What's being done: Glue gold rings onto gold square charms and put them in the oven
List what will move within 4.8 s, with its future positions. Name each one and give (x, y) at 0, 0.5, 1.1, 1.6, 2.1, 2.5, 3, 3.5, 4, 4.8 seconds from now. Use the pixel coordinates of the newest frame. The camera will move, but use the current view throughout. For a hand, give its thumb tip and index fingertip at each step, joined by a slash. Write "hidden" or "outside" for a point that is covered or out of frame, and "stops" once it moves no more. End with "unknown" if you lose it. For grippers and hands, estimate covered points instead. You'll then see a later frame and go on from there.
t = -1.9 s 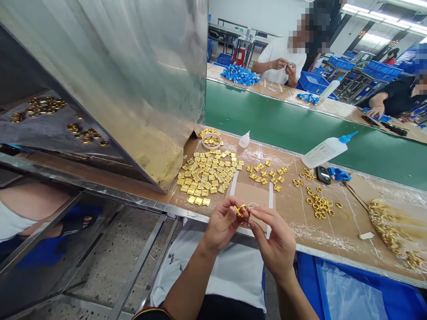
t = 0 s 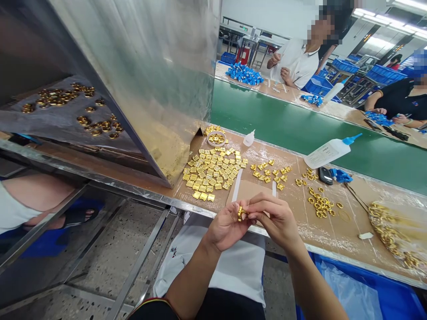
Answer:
gold square charm: (240, 213) (236, 205) (238, 207) (239, 208) (246, 214) (243, 212) (229, 203) (231, 208) (259, 222) hidden
gold ring: (244, 213) (241, 205) (243, 207) (244, 208) (250, 214) (247, 213) (234, 203) (236, 207) (264, 220) hidden
left hand: (246, 209)/(240, 219) (239, 189)/(237, 210) (240, 190)/(240, 209) (243, 195)/(239, 208) (249, 197)/(247, 216) (247, 196)/(245, 212) (230, 196)/(229, 202) (230, 204)/(233, 214) (261, 227)/(259, 221) (124, 186)/(130, 188)
right hand: (249, 214)/(239, 215) (245, 210)/(242, 211) (245, 204)/(244, 212) (248, 207)/(247, 214) (253, 211)/(249, 215) (248, 206)/(246, 213) (240, 204)/(238, 214) (239, 215)/(245, 202) (254, 230)/(260, 208) unknown

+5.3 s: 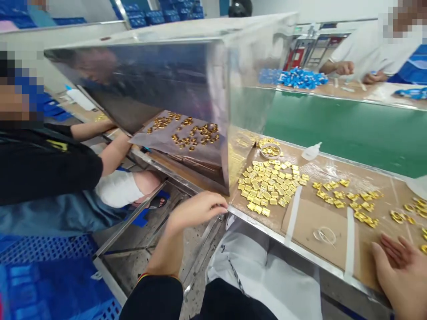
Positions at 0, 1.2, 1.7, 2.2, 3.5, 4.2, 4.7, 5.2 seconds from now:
gold square charm: hidden (307, 228) (307, 236) stops
thin glue applicator stick: (326, 237) (325, 232) (335, 236) (339, 234) (323, 242) stops
left hand: (225, 205)/(227, 212) (311, 223)/(306, 227) (314, 240)/(309, 231) (315, 242)/(312, 234) (316, 248)/(314, 238) (314, 246)/(315, 238) stops
right hand: (359, 231)/(384, 233) (332, 233)/(322, 231) (341, 236)/(332, 236) (352, 232)/(342, 233) (329, 243)/(324, 242) stops

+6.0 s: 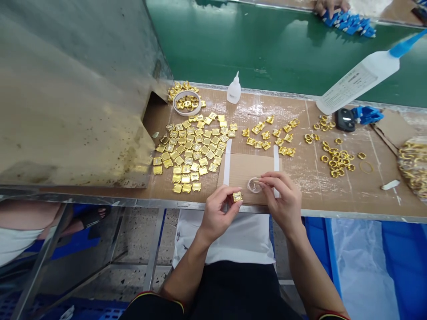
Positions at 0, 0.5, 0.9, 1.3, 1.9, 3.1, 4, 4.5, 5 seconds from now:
thin glue applicator stick: (260, 183) (263, 183) (251, 199) (249, 200) (248, 199) (253, 196) (263, 184) (249, 199) (248, 199)
right hand: (263, 181)/(258, 184) (269, 181)/(264, 183) (261, 199)/(256, 199) (254, 200)/(250, 199) (253, 198)/(249, 199) (263, 195)/(260, 199) (275, 183)/(271, 187) (256, 196)/(252, 199) (254, 196)/(250, 200)

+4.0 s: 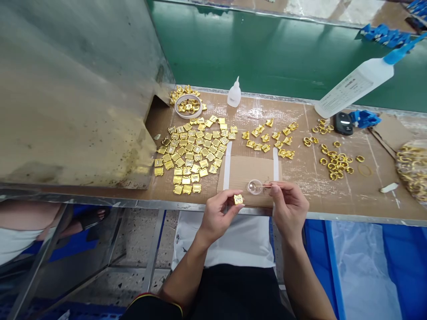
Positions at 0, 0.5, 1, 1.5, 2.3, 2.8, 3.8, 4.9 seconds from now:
gold square charm: (238, 199) (238, 200) (238, 200) (238, 200) (238, 199) (238, 199) (235, 201) (102, 282)
thin glue applicator stick: (263, 186) (249, 200) (247, 201) (248, 200) (248, 200) (248, 201) (261, 186) hidden
left hand: (243, 203)/(243, 194) (243, 204)/(243, 195) (244, 205)/(244, 195) (244, 205)/(244, 195) (244, 203)/(243, 194) (243, 204)/(243, 194) (240, 206)/(241, 194) (93, 295)/(114, 265)
right hand: (274, 185)/(270, 188) (255, 198)/(251, 201) (253, 198)/(249, 202) (254, 198)/(250, 200) (255, 198)/(250, 201) (254, 198)/(248, 202) (270, 187)/(271, 174) unknown

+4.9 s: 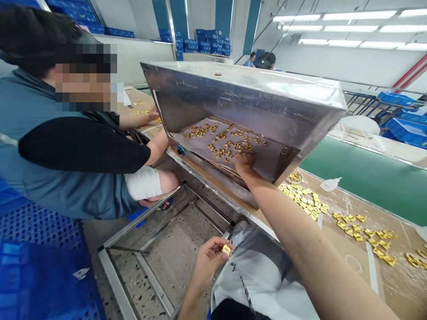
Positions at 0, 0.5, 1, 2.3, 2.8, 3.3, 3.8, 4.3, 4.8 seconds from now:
gold square charm: (227, 250) (227, 242) (239, 243) (368, 256) (364, 258) (360, 257) (367, 261) (380, 273) (388, 281)
gold ring: hidden hidden hidden (389, 262) (370, 259) (363, 257) (371, 262) (385, 274) (387, 273)
left hand: (230, 253)/(228, 244) (230, 243)/(227, 237) (246, 247)/(236, 235) (379, 266)/(366, 252) (378, 269)/(366, 253) (375, 266)/(362, 257) (376, 269)/(361, 256) (387, 266)/(382, 275) (394, 276)/(379, 270)

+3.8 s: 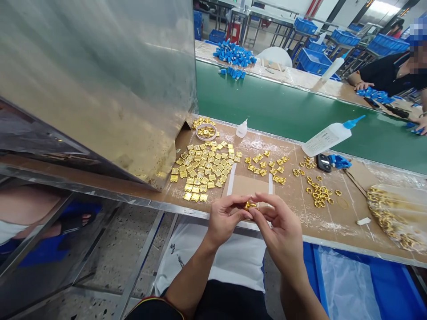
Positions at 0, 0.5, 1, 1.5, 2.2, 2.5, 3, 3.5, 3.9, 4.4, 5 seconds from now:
gold square charm: (250, 206) (256, 215) (261, 219) (241, 210) (239, 209) (238, 208) (236, 205) (238, 205) (237, 213) stops
gold ring: (253, 205) (259, 215) (262, 211) (247, 209) (244, 209) (243, 209) (240, 206) (242, 206) (242, 214) stops
left hand: (254, 212)/(251, 199) (254, 212)/(260, 213) (260, 218)/(260, 207) (240, 202)/(246, 214) (238, 197)/(242, 211) (238, 198)/(245, 208) (239, 188)/(239, 204) (239, 188)/(241, 205) (240, 195)/(243, 211) (244, 196)/(244, 205) (242, 195)/(242, 205)
right hand: (253, 209)/(252, 196) (254, 218)/(250, 215) (262, 213)/(258, 215) (259, 213)/(254, 205) (246, 204)/(242, 206) (246, 205)/(242, 207) (244, 209)/(243, 209) (245, 208)/(245, 215) (246, 209)/(243, 210) (245, 211)/(241, 217) (244, 209)/(237, 212)

